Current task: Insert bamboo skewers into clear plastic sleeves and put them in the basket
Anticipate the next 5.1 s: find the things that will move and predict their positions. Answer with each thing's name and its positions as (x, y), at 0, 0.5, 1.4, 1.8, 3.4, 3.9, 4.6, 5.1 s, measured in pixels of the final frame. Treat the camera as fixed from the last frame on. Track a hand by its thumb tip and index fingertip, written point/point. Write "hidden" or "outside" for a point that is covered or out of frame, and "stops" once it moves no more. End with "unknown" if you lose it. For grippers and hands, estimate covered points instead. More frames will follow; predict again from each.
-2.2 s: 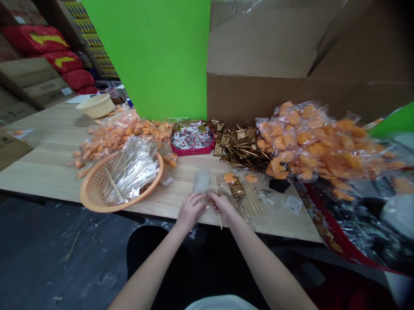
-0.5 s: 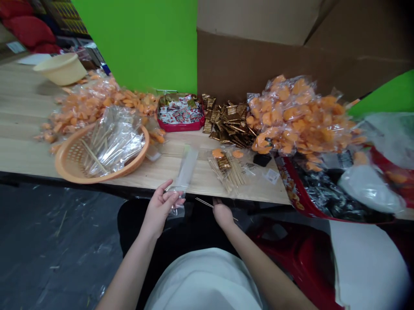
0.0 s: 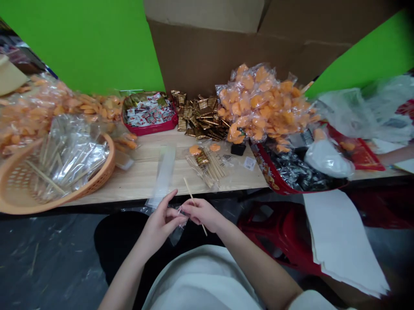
clear plastic sleeve: (178, 222) (175, 233) (181, 231) (176, 224) (181, 223) (180, 222) (181, 224) (148, 231)
pair of bamboo skewers: (195, 207) (225, 200) (218, 178) (221, 168) (229, 175) (225, 166) (201, 225) (202, 165)
left hand: (184, 218)/(175, 191) (183, 218)/(184, 217) (190, 216)/(195, 214) (182, 214)/(185, 210) (189, 209)/(185, 204) (188, 210)/(185, 207) (191, 210)/(190, 211) (155, 202)/(154, 197)
right hand: (183, 204)/(179, 213) (215, 205)/(203, 188) (214, 184)/(213, 185) (222, 176)/(224, 181) (230, 179)/(228, 181) (228, 174)/(229, 177) (205, 234)/(210, 244) (193, 166)/(187, 169)

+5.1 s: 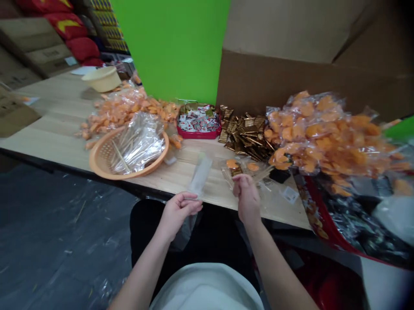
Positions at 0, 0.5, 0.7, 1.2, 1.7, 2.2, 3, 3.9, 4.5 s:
clear plastic sleeve: (187, 226) (195, 227) (196, 230) (199, 227) (192, 225) (202, 232) (211, 235) (223, 242) (222, 239)
pair of bamboo skewers: (249, 182) (247, 180) (244, 177) (216, 200) (191, 226) (197, 234) (210, 239) (221, 249) (220, 245)
left hand: (198, 201)/(195, 197) (208, 209)/(206, 203) (210, 217)/(210, 209) (216, 215)/(217, 210) (211, 207)/(210, 197) (209, 204)/(214, 200) (211, 201)/(217, 199) (222, 210)/(222, 206) (223, 206)/(226, 209)
right hand: (239, 180)/(231, 181) (242, 173)/(234, 186) (238, 171)/(231, 186) (235, 176)/(229, 165) (219, 193)/(215, 196) (221, 203)/(219, 198) (263, 211)/(260, 214) (231, 215)/(222, 210) (237, 214)/(223, 212)

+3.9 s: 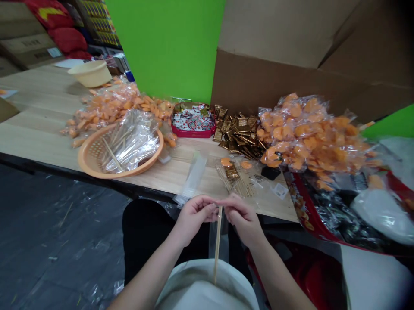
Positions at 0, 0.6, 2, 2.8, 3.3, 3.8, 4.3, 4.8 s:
clear plastic sleeve: (219, 237) (218, 234) (204, 229) (211, 234) (212, 233) (174, 193) hidden hidden
pair of bamboo skewers: (218, 244) (217, 240) (203, 230) (211, 238) (212, 237) hidden hidden hidden
left hand: (219, 206)/(218, 203) (220, 202)/(222, 205) (217, 208)/(217, 209) (212, 203)/(219, 209) (214, 205)/(217, 208) (172, 186)/(175, 191) (197, 193)/(199, 184) (202, 193)/(202, 186)
right hand: (227, 210)/(218, 206) (233, 210)/(219, 207) (229, 193)/(227, 192) (225, 209)/(214, 208) (230, 207)/(221, 201) (219, 202)/(217, 198) (245, 190)/(245, 194) (254, 196)/(253, 200)

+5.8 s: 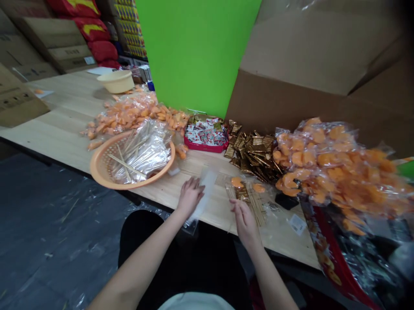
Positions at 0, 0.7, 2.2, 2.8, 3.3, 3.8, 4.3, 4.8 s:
clear plastic sleeve: (199, 200) (211, 222) (206, 253) (214, 256) (200, 254) (207, 269) (213, 268) (212, 260)
pair of bamboo skewers: (232, 207) (224, 216) (305, 228) (240, 222) (197, 245) (201, 274) (206, 272) (206, 267)
left hand: (204, 195)/(207, 191) (204, 199)/(203, 192) (222, 237)/(216, 222) (228, 244)/(225, 235) (223, 232)/(217, 223) (217, 227)/(220, 227) (222, 235)/(232, 234) (209, 217)/(213, 214)
right hand: (242, 206)/(236, 210) (213, 204)/(212, 208) (331, 218)/(302, 227) (244, 209)/(234, 214) (238, 218)/(227, 210) (231, 230)/(230, 226) (231, 231)/(226, 229) unknown

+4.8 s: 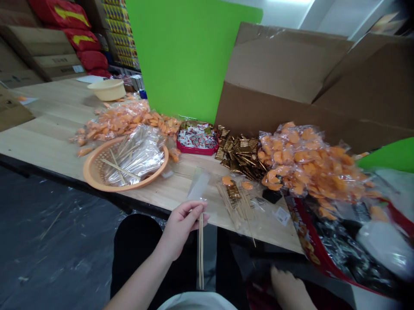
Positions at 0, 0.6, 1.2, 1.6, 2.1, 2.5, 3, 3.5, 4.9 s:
clear plastic sleeve: (206, 245) (219, 263) (213, 261) (165, 199) hidden hidden hidden hidden hidden
pair of bamboo skewers: (201, 250) (212, 267) (205, 267) (155, 203) hidden hidden hidden hidden hidden
clear plastic sleeve: hidden hidden hidden hidden hidden hidden hidden (195, 195) (201, 257)
pair of bamboo skewers: hidden hidden hidden hidden hidden (250, 209) (227, 243) (226, 227) (218, 236)
left hand: (202, 206)/(206, 205) (223, 232)/(221, 228) (222, 225)/(222, 221) (163, 198)/(165, 200) (190, 206)/(195, 202) (220, 228)/(224, 227) (225, 237)/(227, 240) (198, 201)/(201, 201) (223, 239)/(230, 231)

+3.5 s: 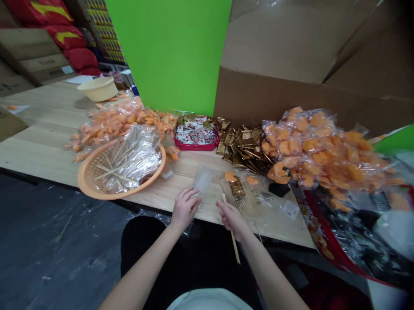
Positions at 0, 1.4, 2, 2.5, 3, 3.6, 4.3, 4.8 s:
clear plastic sleeve: (196, 196) (204, 271) (201, 264) (212, 266) (212, 253) (213, 258) (222, 272) (219, 268)
pair of bamboo skewers: (231, 228) (222, 246) (200, 264) (211, 270) (213, 265) (216, 260) (223, 287) (218, 276)
left hand: (199, 203)/(203, 201) (227, 250)/(234, 238) (224, 240)/(223, 221) (217, 223)/(223, 220) (220, 228)/(228, 225) (218, 220)/(223, 216) (221, 228)/(228, 226) (226, 236)/(223, 213)
right hand: (218, 200)/(216, 207) (235, 204)/(227, 201) (229, 221)/(227, 227) (238, 222)/(237, 218) (238, 219)/(231, 217) (254, 252)/(252, 237) (236, 237)/(224, 236) (238, 226)/(231, 220)

